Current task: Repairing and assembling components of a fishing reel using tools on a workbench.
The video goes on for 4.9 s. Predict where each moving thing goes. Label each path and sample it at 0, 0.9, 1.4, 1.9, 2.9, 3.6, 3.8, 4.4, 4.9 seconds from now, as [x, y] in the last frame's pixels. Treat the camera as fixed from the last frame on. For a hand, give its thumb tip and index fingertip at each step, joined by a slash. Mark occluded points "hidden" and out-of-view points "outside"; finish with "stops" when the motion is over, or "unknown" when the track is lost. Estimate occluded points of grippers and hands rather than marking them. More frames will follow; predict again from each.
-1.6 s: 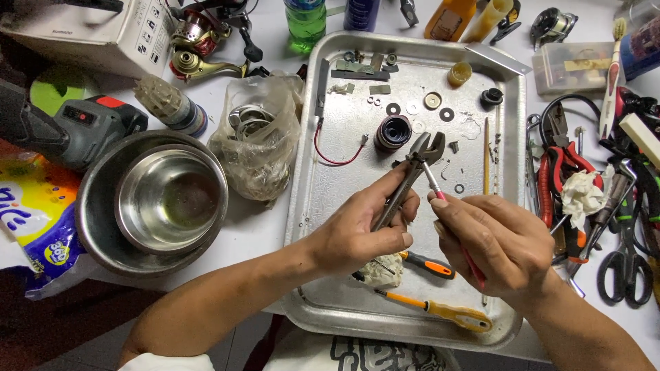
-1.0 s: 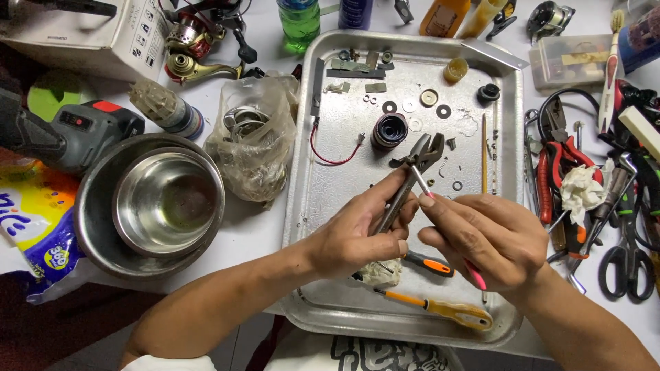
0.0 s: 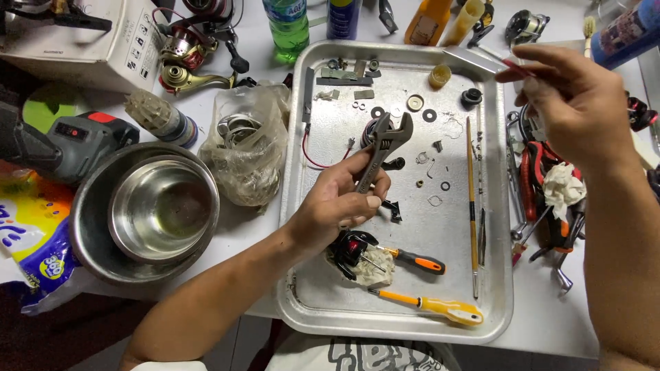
adjustable wrench: [377, 161] [378, 162] [401, 196] [403, 196] [406, 210] [414, 224] [414, 222] [409, 216] [409, 216]
small red-handled brush: [521, 70] [481, 83] [489, 84] stops
left hand: [375, 204]/[390, 186] [376, 200]/[392, 142] [397, 211]/[397, 189] [394, 210]/[392, 188] [392, 242]/[411, 184] [398, 237]/[417, 204] [393, 232]/[410, 197] [395, 232]/[408, 189] [396, 230]/[408, 190]
right hand: [527, 84]/[513, 54] [484, 89]/[491, 67] [414, 185]/[406, 177] [411, 190]/[403, 188] [405, 225]/[420, 233] [405, 238]/[420, 235] [413, 237]/[391, 216] [408, 230]/[421, 235] [413, 231]/[422, 236]

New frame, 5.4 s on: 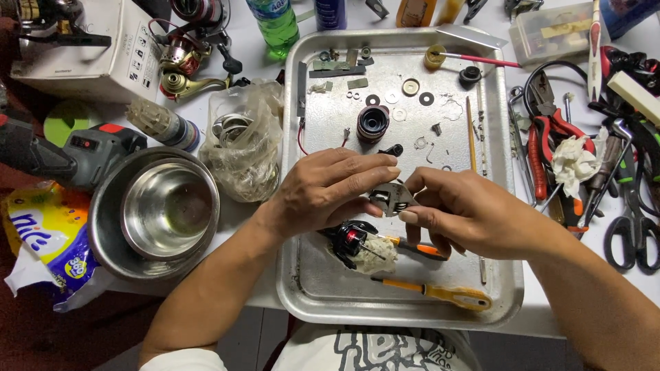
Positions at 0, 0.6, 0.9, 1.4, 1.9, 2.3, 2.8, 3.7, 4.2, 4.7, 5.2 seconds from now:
left hand: [384, 213]/[393, 171] [385, 211]/[395, 176] [386, 210]/[395, 177] [383, 221]/[395, 170] [393, 229]/[397, 174] [391, 218]/[397, 177] stops
right hand: [404, 218]/[409, 218] [394, 217]/[411, 219] [397, 216]/[415, 219] [402, 213]/[383, 195] [398, 220]/[383, 202] [400, 218]/[392, 216] [390, 217]/[428, 220] [408, 207]/[408, 222] [396, 214]/[422, 221] [407, 211]/[418, 222] [405, 213]/[420, 230]

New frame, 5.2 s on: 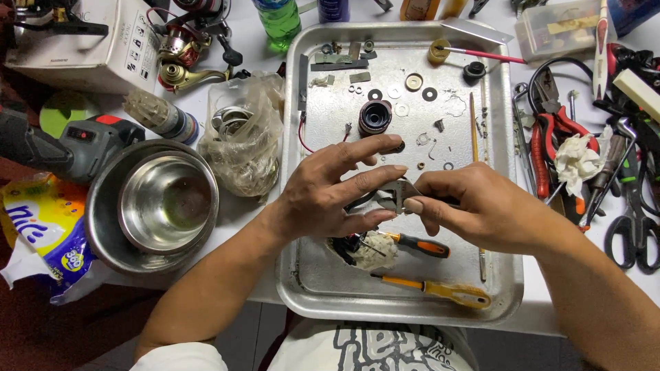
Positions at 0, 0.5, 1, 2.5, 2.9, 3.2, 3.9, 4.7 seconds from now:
adjustable wrench: [408, 193] [412, 195] [412, 194] [412, 201] [413, 202] [419, 208] stops
left hand: [396, 212]/[402, 169] [396, 216]/[404, 171] [396, 214]/[406, 169] [392, 211]/[406, 175] [390, 208]/[407, 178] [391, 212]/[411, 182] [392, 217]/[411, 187] [392, 216]/[411, 189]
right hand: [407, 210]/[422, 227] [409, 215]/[429, 230] [411, 211]/[432, 226] [419, 212]/[423, 233] [417, 216]/[430, 233] [423, 229]/[423, 230] [420, 230]/[430, 238] [418, 230]/[440, 239]

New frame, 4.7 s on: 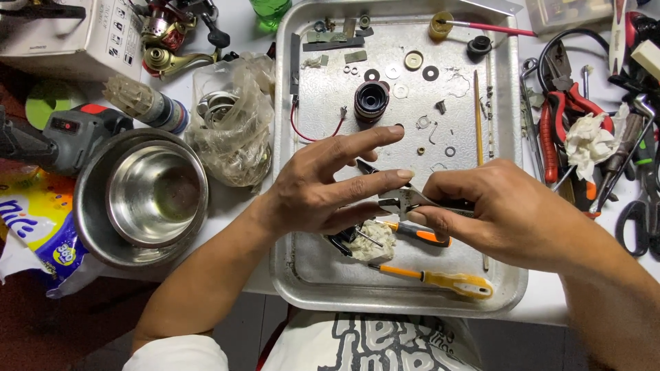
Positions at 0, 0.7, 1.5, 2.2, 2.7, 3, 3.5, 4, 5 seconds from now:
right hand: [415, 219]/[438, 228] [418, 213]/[432, 236] [415, 228]/[427, 234] [419, 220]/[423, 236] [419, 219]/[438, 240] [417, 221]/[437, 238] [418, 225]/[435, 240] [416, 228]/[440, 238] [420, 219]/[430, 238]

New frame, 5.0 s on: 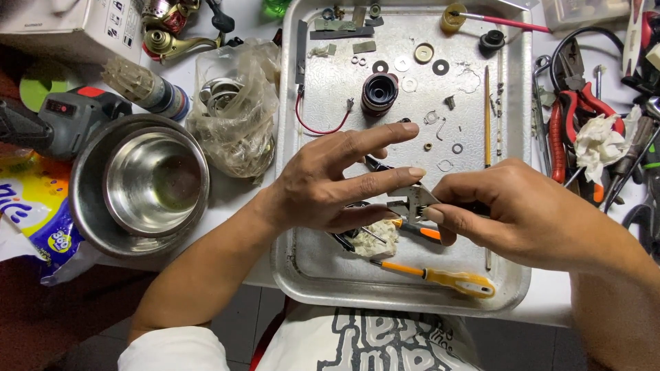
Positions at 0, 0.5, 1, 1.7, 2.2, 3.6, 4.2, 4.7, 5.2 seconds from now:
adjustable wrench: [426, 201] [427, 201] [426, 200] [427, 200] [430, 203] [428, 203] [428, 203] [460, 151] [484, 167]
black and red fishing reel body: [348, 236] [348, 236] [348, 236] [348, 236] [348, 236] [348, 236] [348, 236] [348, 236] [331, 203]
left hand: [394, 209]/[417, 175] [395, 209]/[417, 175] [395, 207]/[415, 174] [394, 207]/[417, 174] [396, 208]/[417, 174] [398, 208]/[418, 177] [399, 204]/[416, 175] [395, 214]/[383, 184] [388, 238]/[379, 235]
right hand: [429, 217]/[437, 236] [426, 217]/[438, 235] [428, 218]/[438, 234] [428, 218]/[438, 235] [430, 226]/[435, 229] [427, 220]/[443, 235] [424, 224]/[453, 233] [451, 169]/[469, 193] [469, 189]/[492, 212]

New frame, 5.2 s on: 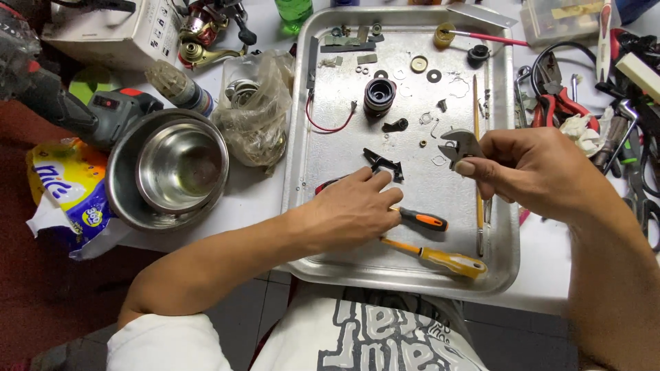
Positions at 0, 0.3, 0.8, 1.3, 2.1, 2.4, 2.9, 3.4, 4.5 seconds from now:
adjustable wrench: [469, 149] [472, 158] [458, 164] [452, 174] [453, 191] [443, 191] [437, 192] [432, 193] [434, 201]
black and red fishing reel body: [335, 189] [338, 187] [353, 205] [350, 194] [387, 176] [384, 180] [383, 178] [382, 181] [385, 184]
left hand: [387, 221]/[378, 219] [393, 225]/[378, 221] [348, 250]/[376, 183] [359, 237]/[362, 178] [404, 232]/[402, 161] [400, 231]/[396, 163] [402, 226]/[392, 168] [403, 226]/[393, 175] [404, 227]/[400, 175]
right hand: [457, 170]/[478, 191] [457, 181]/[481, 200] [458, 180]/[452, 189] [456, 189]/[454, 207] [450, 204]/[442, 205] [439, 203]/[429, 201] [434, 203]/[432, 210] [432, 202]/[431, 219] [429, 216]/[450, 222]

